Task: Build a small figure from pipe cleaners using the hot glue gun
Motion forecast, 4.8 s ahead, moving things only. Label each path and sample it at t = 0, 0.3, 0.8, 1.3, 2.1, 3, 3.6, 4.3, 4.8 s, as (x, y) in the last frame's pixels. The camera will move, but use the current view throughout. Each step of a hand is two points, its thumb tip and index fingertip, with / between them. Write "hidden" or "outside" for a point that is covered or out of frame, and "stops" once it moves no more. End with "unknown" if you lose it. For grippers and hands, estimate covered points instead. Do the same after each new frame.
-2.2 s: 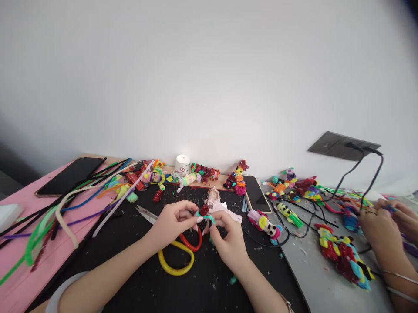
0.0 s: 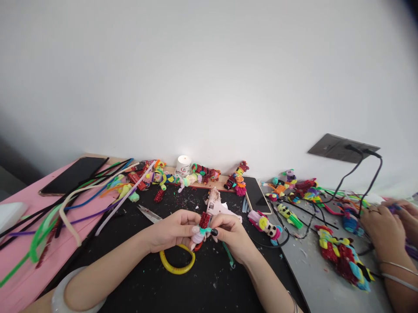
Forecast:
red and white pipe cleaner figure with teal stem: (202, 230) (201, 234) (202, 231) (204, 225) (205, 222) (203, 217) (201, 216) (193, 202) (193, 201)
left hand: (203, 230)/(205, 231) (202, 233)/(204, 236) (203, 231)/(203, 232) (203, 222)/(198, 222) (204, 222)/(205, 220) (202, 219)/(201, 215) (199, 218)/(201, 213) (194, 201)/(192, 198) (192, 201)/(191, 199)
right hand: (212, 230)/(212, 234) (210, 234)/(211, 235) (209, 232)/(211, 232) (209, 228)/(212, 228) (208, 227)/(214, 225) (209, 222)/(211, 225) (206, 227)/(207, 232) (229, 209)/(221, 204) (224, 215)/(221, 205)

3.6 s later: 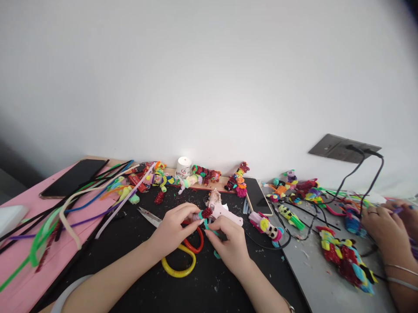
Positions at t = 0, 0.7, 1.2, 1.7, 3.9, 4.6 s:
red and white pipe cleaner figure with teal stem: (202, 218) (194, 204) (194, 203) (194, 204) (195, 205) (200, 214)
pale pink hot glue gun: (216, 207) (216, 207) (221, 208) (225, 210) (225, 209) (219, 210)
left hand: (200, 220)/(202, 215) (194, 203)/(193, 200) (193, 203)/(191, 201) (194, 203)/(189, 205) (194, 204)/(189, 205) (199, 214)/(197, 212)
right hand: (207, 229)/(208, 235) (230, 211)/(222, 206) (225, 217)/(222, 206) (217, 218)/(215, 205) (219, 216)/(217, 208) (224, 220)/(224, 207)

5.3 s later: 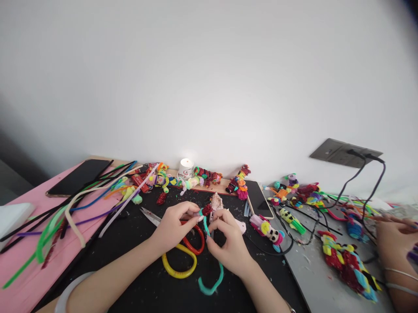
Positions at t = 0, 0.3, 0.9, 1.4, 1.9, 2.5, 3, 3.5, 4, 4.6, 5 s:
left hand: (201, 217)/(200, 216) (201, 214)/(198, 212) (202, 214)/(197, 214) (203, 223)/(198, 216) (205, 222)/(203, 223) (205, 222)/(204, 229) (205, 219)/(206, 226) (205, 217)/(205, 220) stops
right hand: (212, 236)/(210, 236) (216, 223)/(213, 228) (214, 225)/(212, 226) (211, 226)/(211, 229) (214, 225)/(214, 226) (213, 223)/(215, 228) (213, 222)/(213, 227) (213, 220)/(213, 225) (214, 221)/(212, 225) (213, 222)/(215, 230) (214, 222)/(215, 231)

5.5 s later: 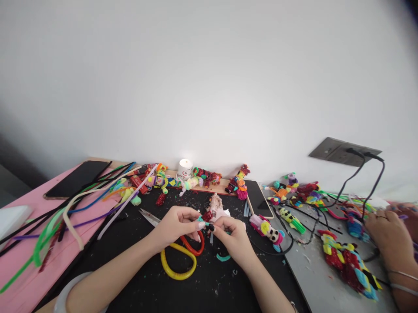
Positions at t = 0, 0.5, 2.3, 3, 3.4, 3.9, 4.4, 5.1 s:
red and white pipe cleaner figure with teal stem: (202, 223) (202, 221) (193, 207) (194, 208) (194, 208) (194, 209) (195, 211) (198, 212)
pale pink hot glue gun: (217, 210) (217, 210) hidden (224, 218) (225, 217) (225, 217) (227, 215) (221, 207)
left hand: (205, 224)/(203, 224) (204, 224)/(203, 223) (193, 205)/(191, 208) (194, 206)/(191, 207) (194, 207)/(191, 207) (194, 206)/(191, 208) (195, 208)/(193, 210) (199, 210)/(198, 208)

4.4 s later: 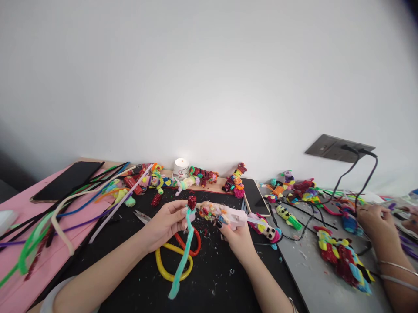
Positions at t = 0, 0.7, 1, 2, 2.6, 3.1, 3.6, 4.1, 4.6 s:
red and white pipe cleaner figure with teal stem: (191, 211) (195, 212) (195, 212) (193, 221) (194, 219) (194, 227) (195, 239) (197, 244) (197, 242)
pale pink hot glue gun: (224, 215) (218, 206) stops
left hand: (191, 208)/(190, 210) (195, 210)/(194, 208) (194, 211)/(193, 207) (195, 217)/(193, 221) (195, 216)/(192, 222) (195, 225)/(195, 230) (194, 236)/(197, 243) (196, 242)/(200, 248) (198, 237)/(195, 232)
right hand: (216, 221)/(213, 212) (224, 217)/(225, 203) (212, 228)/(208, 219) (212, 222)/(210, 224) (213, 225)/(203, 222) (207, 230)/(204, 233) (203, 236)/(203, 232) (202, 241)/(197, 229) (204, 244)/(198, 242)

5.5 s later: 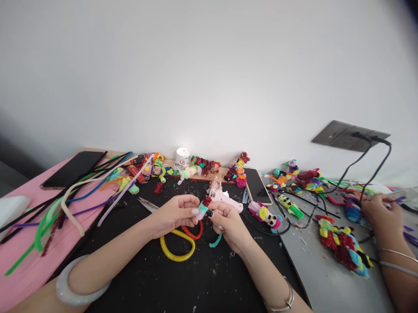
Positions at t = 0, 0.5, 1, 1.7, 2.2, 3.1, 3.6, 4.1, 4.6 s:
red and white pipe cleaner figure with teal stem: (203, 209) (202, 206) (202, 208) (202, 207) (202, 207) (195, 196) stops
pale pink hot glue gun: (217, 194) (217, 194) (217, 194) (217, 194) (217, 194) (217, 194) (217, 195) (226, 196) (222, 201)
left hand: (202, 211)/(199, 206) (205, 213)/(198, 203) (206, 212)/(202, 205) (205, 213)/(199, 209) (203, 206)/(197, 208) (196, 197)/(190, 199) (192, 194)/(186, 199) stops
right hand: (209, 213)/(207, 209) (209, 210)/(207, 207) (211, 209)/(209, 210) (210, 210)/(210, 212) (211, 211)/(210, 214) (223, 205)/(215, 201) (226, 206)/(226, 192) (221, 203)/(220, 194) (216, 208)/(212, 197)

